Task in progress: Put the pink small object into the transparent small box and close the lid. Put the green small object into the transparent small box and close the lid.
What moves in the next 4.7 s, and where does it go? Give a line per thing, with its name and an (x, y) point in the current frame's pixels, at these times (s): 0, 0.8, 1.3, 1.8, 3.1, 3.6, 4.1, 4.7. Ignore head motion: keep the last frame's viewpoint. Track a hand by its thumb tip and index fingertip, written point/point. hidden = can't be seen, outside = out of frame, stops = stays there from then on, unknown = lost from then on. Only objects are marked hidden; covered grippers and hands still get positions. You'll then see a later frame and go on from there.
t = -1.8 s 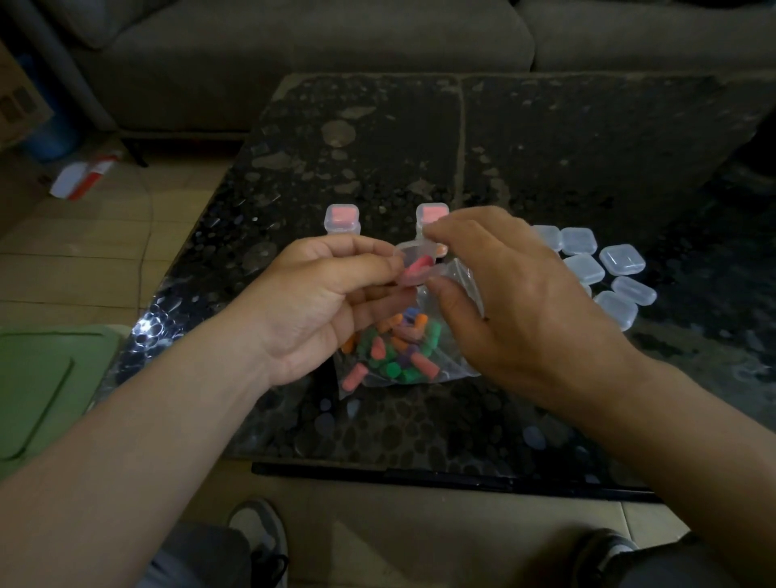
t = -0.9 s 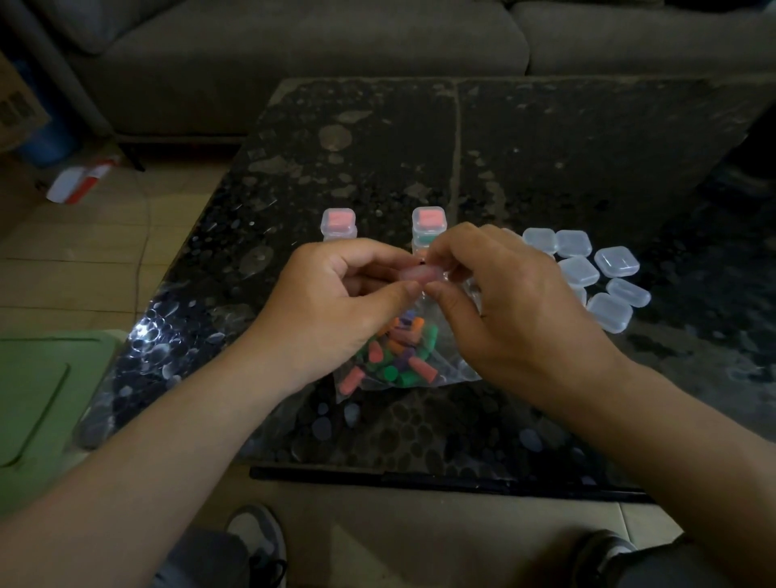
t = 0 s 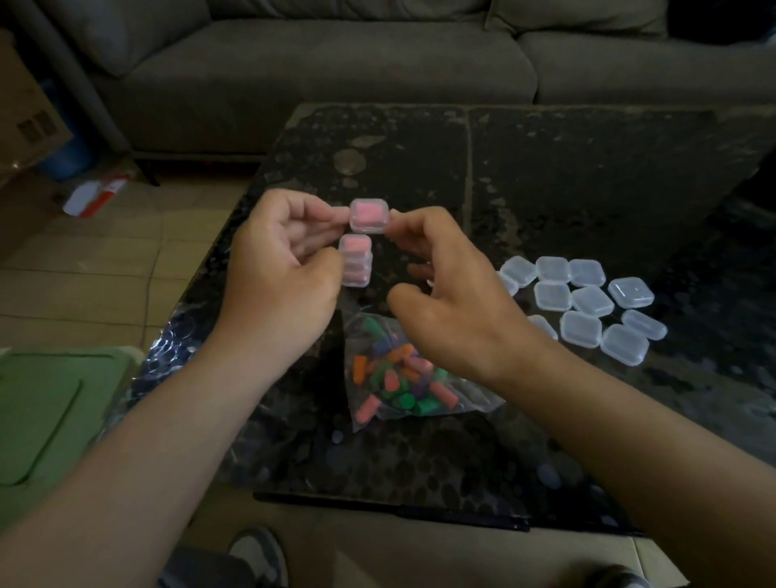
small clear plastic box: (369, 216) (359, 230) stops
pink foam earplug: (369, 213) (359, 229) stops
left hand: (342, 249)/(335, 212) (346, 254)/(345, 229) (333, 258)/(339, 231) (327, 246)/(327, 224) (341, 230)/(346, 206) (448, 255)/(461, 235) (597, 336)/(597, 309) (558, 337)/(566, 329)
right hand: (395, 287)/(381, 233) (388, 304)/(369, 251) (385, 305)/(365, 254) (389, 305)/(370, 259) (397, 275)/(383, 226) (492, 261)/(473, 232) (623, 311)/(604, 297) (591, 331)/(568, 321)

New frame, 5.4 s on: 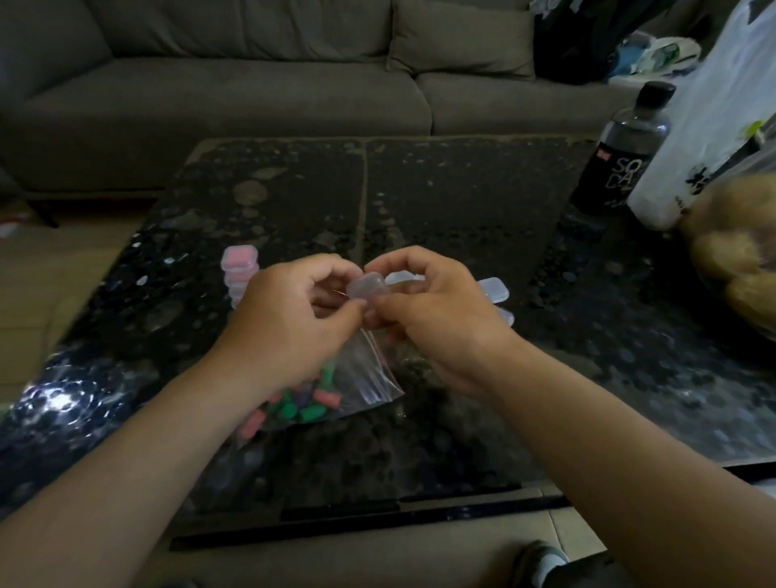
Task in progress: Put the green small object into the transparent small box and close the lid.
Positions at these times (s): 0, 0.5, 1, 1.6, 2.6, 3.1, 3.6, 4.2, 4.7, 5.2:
small clear plastic box: (367, 289) (333, 294) (303, 291) (293, 312) (317, 359) (314, 360) (313, 353) (312, 342) (300, 337) (296, 355)
green foam earplug: hidden hidden hidden hidden hidden hidden (316, 350) (303, 354) (298, 350) (292, 368)
left hand: (364, 298)/(373, 281) (323, 307)/(326, 298) (275, 265)/(283, 266) (283, 317)/(278, 284) (306, 362)/(305, 331) (308, 360)/(302, 331) (310, 356)/(309, 321) (302, 349)/(304, 309) (292, 348)/(289, 310) (282, 365)/(286, 326)
right hand: (363, 295)/(365, 281) (322, 302)/(324, 276) (300, 325)/(290, 275) (368, 332)/(356, 321) (347, 381)/(340, 382) (352, 345)/(353, 343) (323, 354)/(305, 337) (318, 355)/(307, 335) (343, 318)/(321, 302) (356, 377)/(348, 383)

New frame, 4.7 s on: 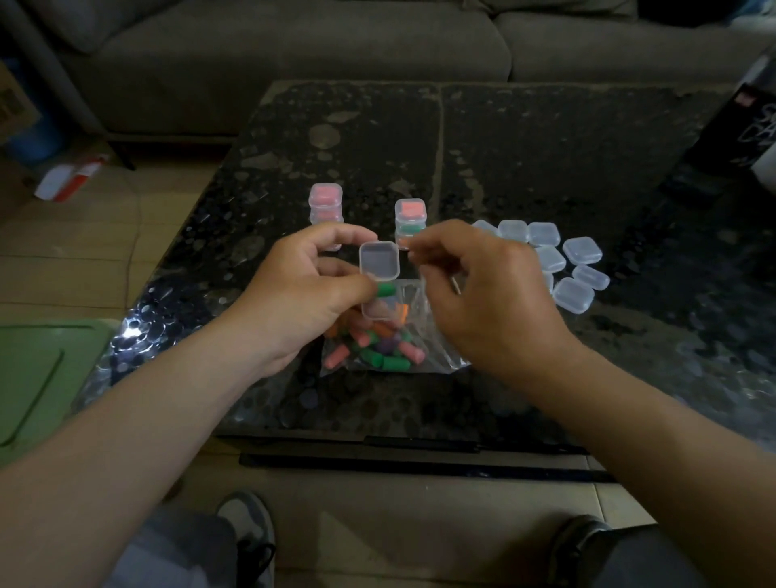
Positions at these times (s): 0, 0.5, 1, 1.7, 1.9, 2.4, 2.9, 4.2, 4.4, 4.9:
small clear plastic box: (381, 280) (372, 299) (376, 298) (376, 296) (376, 296) (375, 297) (376, 297) (392, 278) (391, 276) (383, 275)
green foam earplug: (386, 290) (376, 308) (379, 307) (380, 305) (380, 304) (379, 305) (379, 306) (400, 286) (399, 286) (389, 283)
pink foam earplug: (411, 352) (411, 352) (411, 352) (411, 352) (411, 352) (416, 340) (422, 328) (400, 301) (399, 300) (463, 261)
left hand: (381, 287)/(380, 249) (367, 304)/(372, 266) (366, 304)/(375, 269) (367, 301)/(374, 268) (368, 301)/(373, 267) (371, 301)/(375, 267) (368, 301)/(373, 267) (399, 287)/(388, 245) (397, 286)/(388, 243) (385, 282)/(378, 243)
right hand: (436, 261)/(415, 242) (437, 324)/(431, 328) (412, 340)/(423, 340) (442, 348)/(428, 363) (424, 354)/(416, 351) (406, 363)/(405, 368) (419, 329)/(413, 321) (418, 304)/(405, 294) (415, 303)/(405, 294) (461, 254)/(467, 250)

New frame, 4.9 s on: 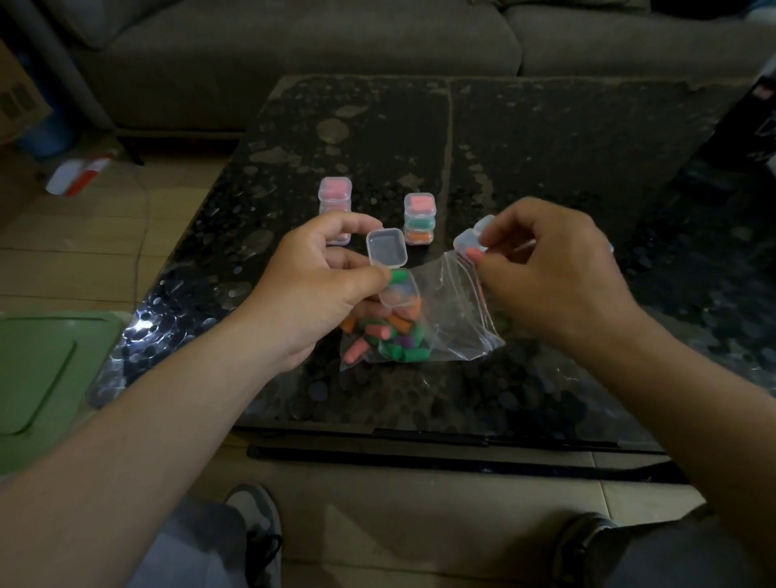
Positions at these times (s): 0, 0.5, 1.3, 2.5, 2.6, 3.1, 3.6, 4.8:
small clear plastic box: (393, 268) (382, 280) (384, 289) (416, 268) (416, 269) (413, 263) (411, 258) (435, 280)
green foam earplug: (399, 276) (387, 288) (389, 297) (421, 279) (421, 281) (419, 273) (412, 268) (432, 279)
green foam earplug: hidden hidden hidden (427, 290) (427, 294) (417, 289) (414, 280) (437, 283)
pink foam earplug: (474, 255) (434, 322) hidden (432, 319) stops
left hand: (395, 276)/(388, 236) (385, 288)/(382, 247) (381, 299)/(384, 258) (418, 278)/(412, 235) (420, 276)/(414, 235) (415, 271)/(408, 227) (406, 270)/(406, 228) (426, 291)/(437, 273)
right hand: (471, 248)/(478, 243) (437, 319)/(442, 320) (417, 335)/(410, 327) (442, 293)/(425, 276) (445, 294)/(425, 278) (436, 285)/(432, 281) (447, 299)/(448, 191) (447, 295)/(439, 258)

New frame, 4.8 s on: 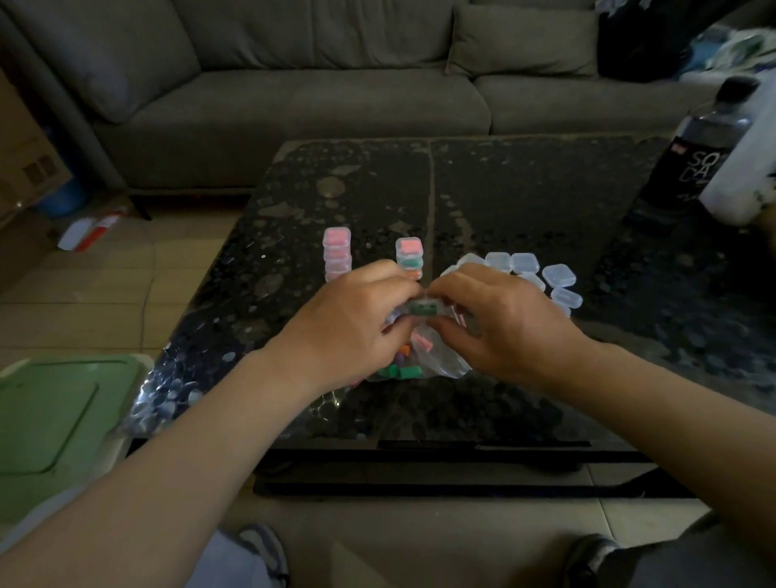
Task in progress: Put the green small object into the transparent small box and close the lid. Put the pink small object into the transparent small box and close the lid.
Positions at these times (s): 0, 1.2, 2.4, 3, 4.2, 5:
small clear plastic box: (423, 308) (409, 226) (409, 235) stops
small clear plastic box: (566, 298) (566, 298) hidden (571, 299) (486, 277) (437, 268)
green foam earplug: (421, 307) (409, 222) (409, 231) stops
green foam earplug: (426, 310) (409, 229) (409, 238) stops
left hand: (416, 316)/(424, 302) (399, 270)/(385, 208) (444, 277)/(445, 241) (510, 327)/(515, 298) (475, 284)/(471, 271) (422, 278)/(423, 276)
right hand: (433, 319)/(425, 289) (430, 279)/(416, 216) (480, 277)/(467, 241) (569, 310)/(560, 287) (487, 279)/(484, 275) (434, 285)/(425, 254)

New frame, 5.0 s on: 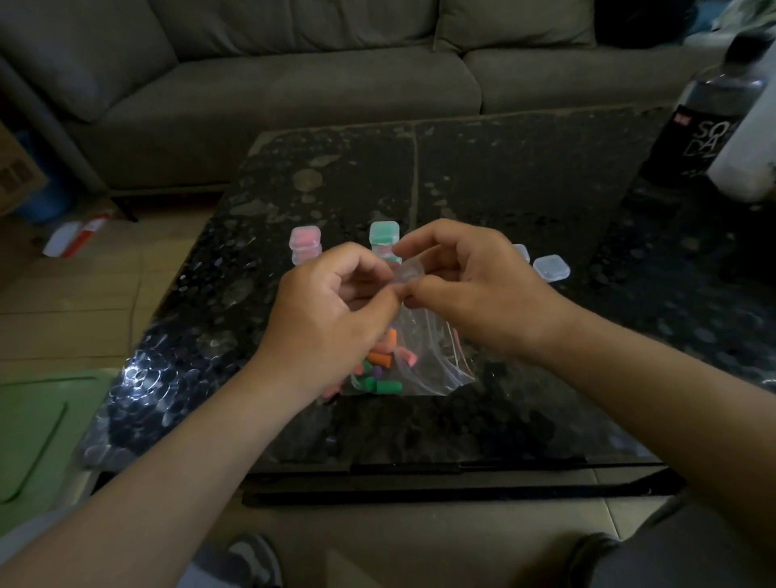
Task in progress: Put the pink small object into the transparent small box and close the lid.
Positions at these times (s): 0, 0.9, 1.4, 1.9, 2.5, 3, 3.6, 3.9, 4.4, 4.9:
small clear plastic box: (407, 273) (363, 296) (378, 321) (388, 314) (388, 308) (386, 299) (353, 315) (348, 319) (345, 318) (316, 317)
pink foam earplug: (406, 356) (406, 356) (419, 323) (432, 289) (395, 309) (391, 304) (365, 323) (359, 328) (356, 325) (330, 323)
clear zip bag of colorful earplugs: (403, 356) (403, 356) (403, 356) (403, 356) (403, 356) (403, 356) (403, 356) (403, 356) (384, 362) (369, 361)
left hand: (392, 284)/(392, 282) (365, 301)/(369, 295) (376, 320)/(382, 313) (388, 304)/(397, 299) (396, 312)/(406, 307) (392, 302)/(396, 298) (363, 316)/(365, 302) (359, 322)/(360, 314) (354, 320)/(354, 310) (329, 316)/(329, 301)
right hand: (407, 290)/(395, 255) (449, 318)/(442, 316) (402, 353)/(413, 359) (425, 293)/(416, 287) (396, 312)/(384, 293) (401, 302)/(380, 267) (441, 285)/(430, 282) (437, 331)/(432, 333) (379, 349)/(401, 373) (375, 357)/(382, 366)

